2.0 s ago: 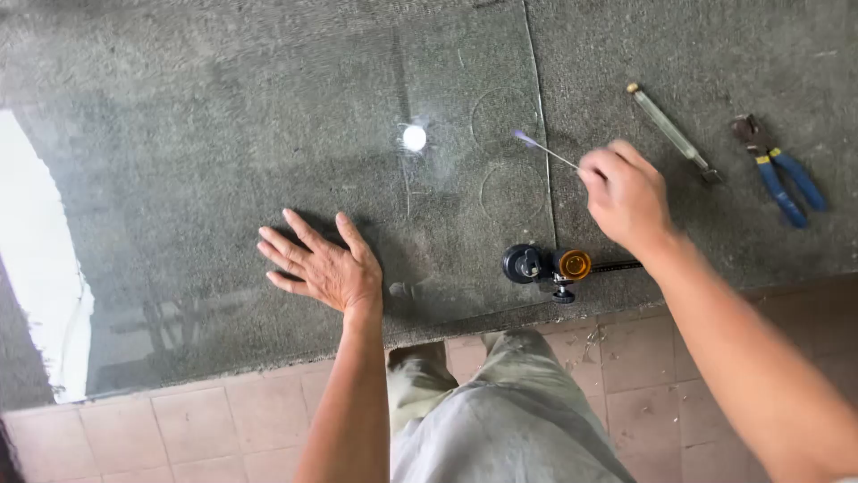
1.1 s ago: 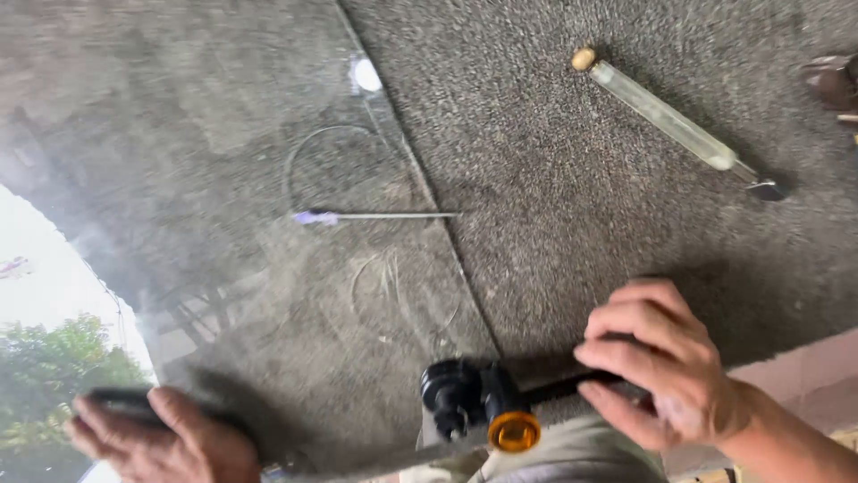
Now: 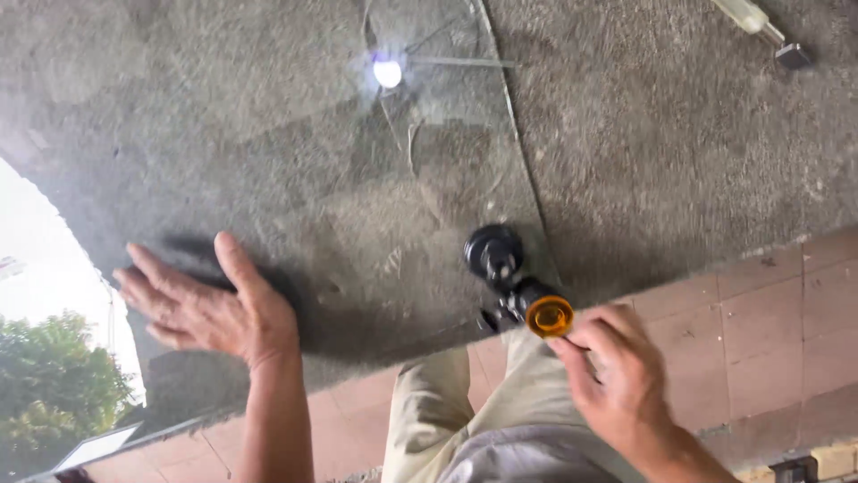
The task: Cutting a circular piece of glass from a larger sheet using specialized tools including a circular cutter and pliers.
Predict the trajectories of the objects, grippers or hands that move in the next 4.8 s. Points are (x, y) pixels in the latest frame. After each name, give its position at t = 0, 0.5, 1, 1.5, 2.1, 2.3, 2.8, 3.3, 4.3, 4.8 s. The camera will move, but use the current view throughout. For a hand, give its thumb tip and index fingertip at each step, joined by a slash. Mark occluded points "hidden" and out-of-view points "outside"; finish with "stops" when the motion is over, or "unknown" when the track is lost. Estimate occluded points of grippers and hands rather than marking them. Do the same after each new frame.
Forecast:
black circular glass cutter with orange cap: (516, 293) (449, 322) (434, 339) (432, 342) (538, 205) (549, 219) (536, 246) (491, 269) (518, 248) (184, 266)
pen-style glass cutter with brass end: (744, 13) (744, 13) (744, 13) (744, 13) (744, 13) (744, 13) (744, 13) (744, 13) (744, 13) (633, 144)
left hand: (223, 239)/(131, 250) (220, 243)/(114, 261) (209, 238)/(94, 262) (212, 236)/(95, 259) (206, 237)/(96, 258) (204, 237)/(94, 255) (217, 234)/(96, 252) (523, 302)/(484, 247) (503, 288)/(485, 258) (216, 289)/(189, 293)
right hand: (557, 336)/(572, 352) (476, 398)/(494, 411) (452, 318)/(395, 292) (459, 333)/(384, 299) (544, 163)/(622, 112) (577, 219)/(661, 172) (574, 255)/(657, 230) (479, 294)/(484, 257) (647, 74)/(694, 13) (670, 153)/(677, 151)

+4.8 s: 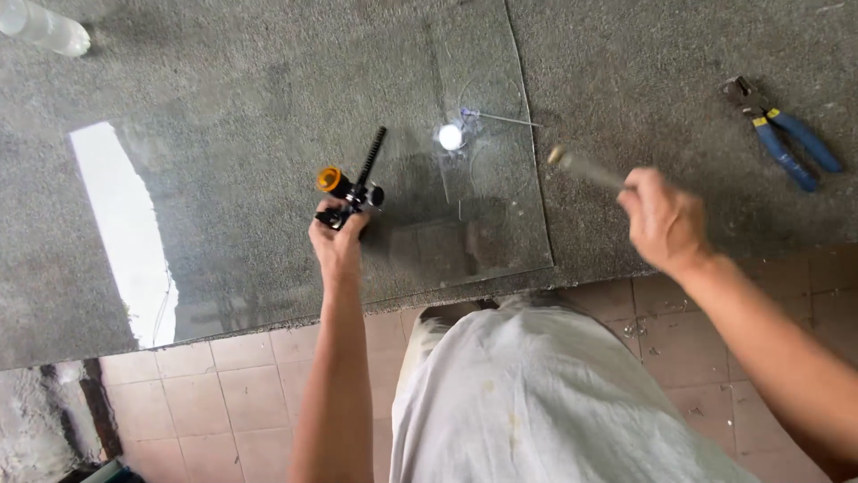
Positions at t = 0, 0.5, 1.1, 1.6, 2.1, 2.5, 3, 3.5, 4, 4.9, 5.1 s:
thin metal rod with purple tip: (503, 118) (503, 118) (503, 118) (494, 117) (425, 200) (415, 180) (414, 190) stops
black circular glass cutter with orange cap: (354, 196) (343, 186) (313, 188) stops
pen-style glass cutter with brass end: (606, 178) (574, 248) (601, 181) (512, 107) (449, 206) (552, 144) (547, 63) (475, 10) (472, 2) (472, 10) (473, 17)
left hand: (362, 214)/(347, 214) (356, 207)/(335, 203) (316, 201)/(281, 204) (396, 248)/(357, 233) (439, 205)/(450, 211) (408, 192)/(390, 177) (242, 205)/(212, 216) (239, 191)/(205, 206) stops
right hand: (627, 186)/(632, 186) (589, 259)/(592, 255) (595, 200)/(606, 197) (526, 126)/(533, 124) (455, 232)/(460, 228) (529, 156)/(521, 173) (500, 55)/(505, 63) (432, 1)/(441, 14) outside/(443, 8) (437, 0)/(449, 13) (439, 8)/(449, 22)

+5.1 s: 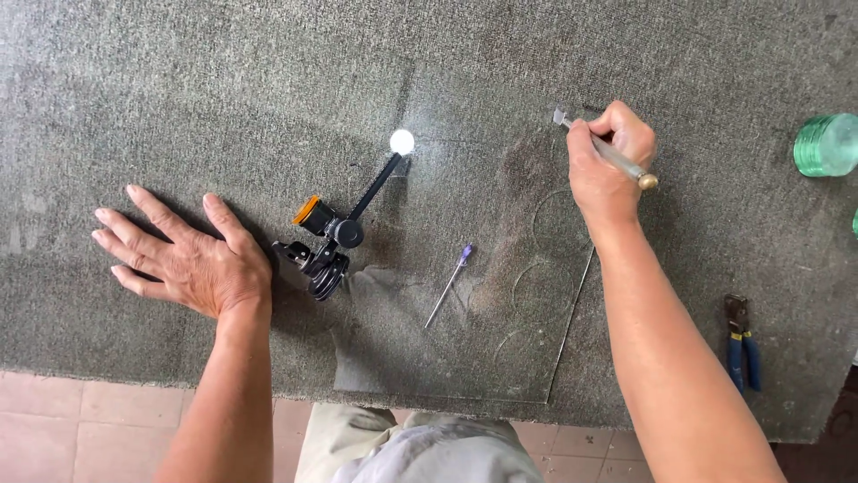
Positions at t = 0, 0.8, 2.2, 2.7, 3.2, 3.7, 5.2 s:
pen-style glass cutter with brass end: (606, 150) (597, 204) (578, 283) (571, 311) (561, 338) (556, 363) (583, 479)
left hand: (207, 195)/(128, 189) (202, 195)/(131, 190) (203, 196)/(133, 193) (203, 194)/(133, 192) (202, 193)/(134, 191) (204, 193)/(137, 192) (191, 254)/(115, 247)
right hand: (581, 121)/(589, 147) (573, 174)/(585, 199) (555, 248)/(563, 275) (548, 274)/(555, 301) (539, 300)/(546, 327) (533, 324)/(539, 351) (563, 463)/(553, 457)

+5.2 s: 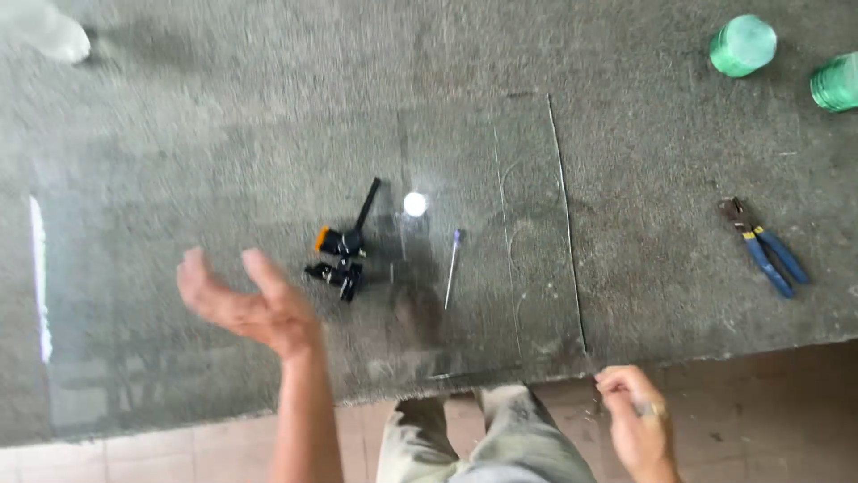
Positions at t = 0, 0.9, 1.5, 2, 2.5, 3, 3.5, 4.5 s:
thin metal rod with purple tip: (453, 268) (426, 182) (395, 225) stops
pen-style glass cutter with brass end: (635, 402) (636, 313) (616, 441) (560, 416) (546, 414) (569, 423) (596, 414) (721, 293)
large clear glass sheet: (308, 266) (308, 266) (355, 237) (372, 263) (374, 265) (348, 257) (505, 341) (505, 341)
narrow glass strip with scored circles: hidden hidden hidden hidden hidden (561, 268) (569, 252) (562, 248)
left hand: (242, 254)/(198, 253) (439, 172)/(429, 155) (429, 127)/(398, 121) (494, 204)/(464, 191) (455, 381)/(484, 396) (450, 382)/(476, 406) (550, 415)/(547, 430) (562, 373)/(570, 393)
right hand: (611, 394)/(600, 392) (628, 306)/(626, 319) (591, 434)/(593, 441) (539, 396)/(529, 406) (521, 396)/(523, 415) (547, 401)/(547, 425) (570, 388)/(564, 411) (680, 311)/(671, 310)

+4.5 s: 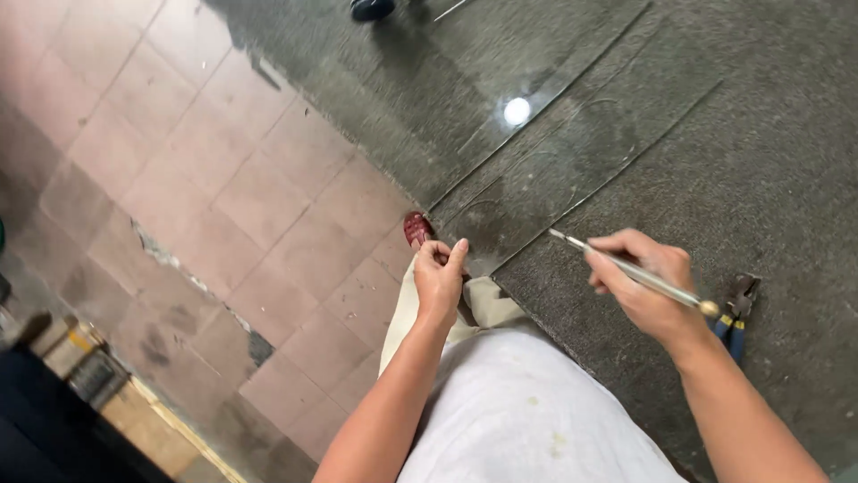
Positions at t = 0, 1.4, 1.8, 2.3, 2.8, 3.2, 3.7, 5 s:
pen-style glass cutter with brass end: (635, 272) (542, 210) (548, 223) (575, 245) (593, 266) (568, 234) (739, 324) (676, 399)
narrow glass strip with scored circles: (570, 150) (567, 150) (569, 150) (570, 153) (566, 153) (559, 174) (553, 155) (553, 155)
small glass piece with scored circle: hidden hidden hidden hidden hidden hidden (545, 271) (648, 272)
left hand: (462, 241)/(451, 259) (469, 236)/(462, 252) (470, 235)/(462, 251) (469, 233)/(462, 248) (466, 237)/(457, 252) (447, 264)/(445, 273) (524, 263)/(521, 262) (543, 325)/(547, 306)
right hand: (590, 255)/(584, 251) (507, 187)/(515, 202) (514, 201)/(527, 219) (541, 222)/(549, 239) (557, 243)/(564, 257) (579, 240)/(554, 188) (724, 280)/(689, 293) (670, 364)/(669, 365)

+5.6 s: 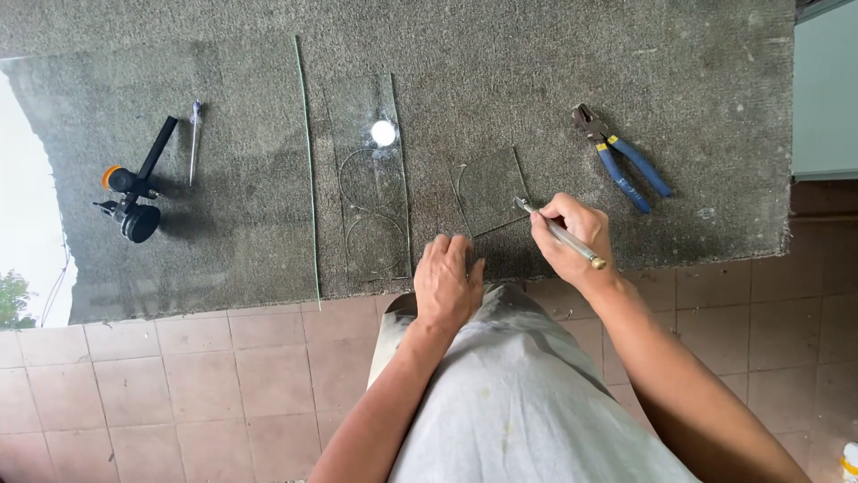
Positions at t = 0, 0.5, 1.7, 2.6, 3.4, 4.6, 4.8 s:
pen-style glass cutter with brass end: (560, 232) (562, 258) (582, 229) outside outside outside outside
small glass piece with scored circle: (491, 192) (498, 188) (518, 174) outside outside outside outside
left hand: (478, 261)/(468, 253) (487, 200)/(462, 203) (504, 184)/(493, 187) (833, 115)/(819, 114) outside/(850, 121) outside outside
right hand: (539, 213)/(544, 218) (540, 242)/(549, 244) (580, 229)/(583, 241) outside outside outside outside

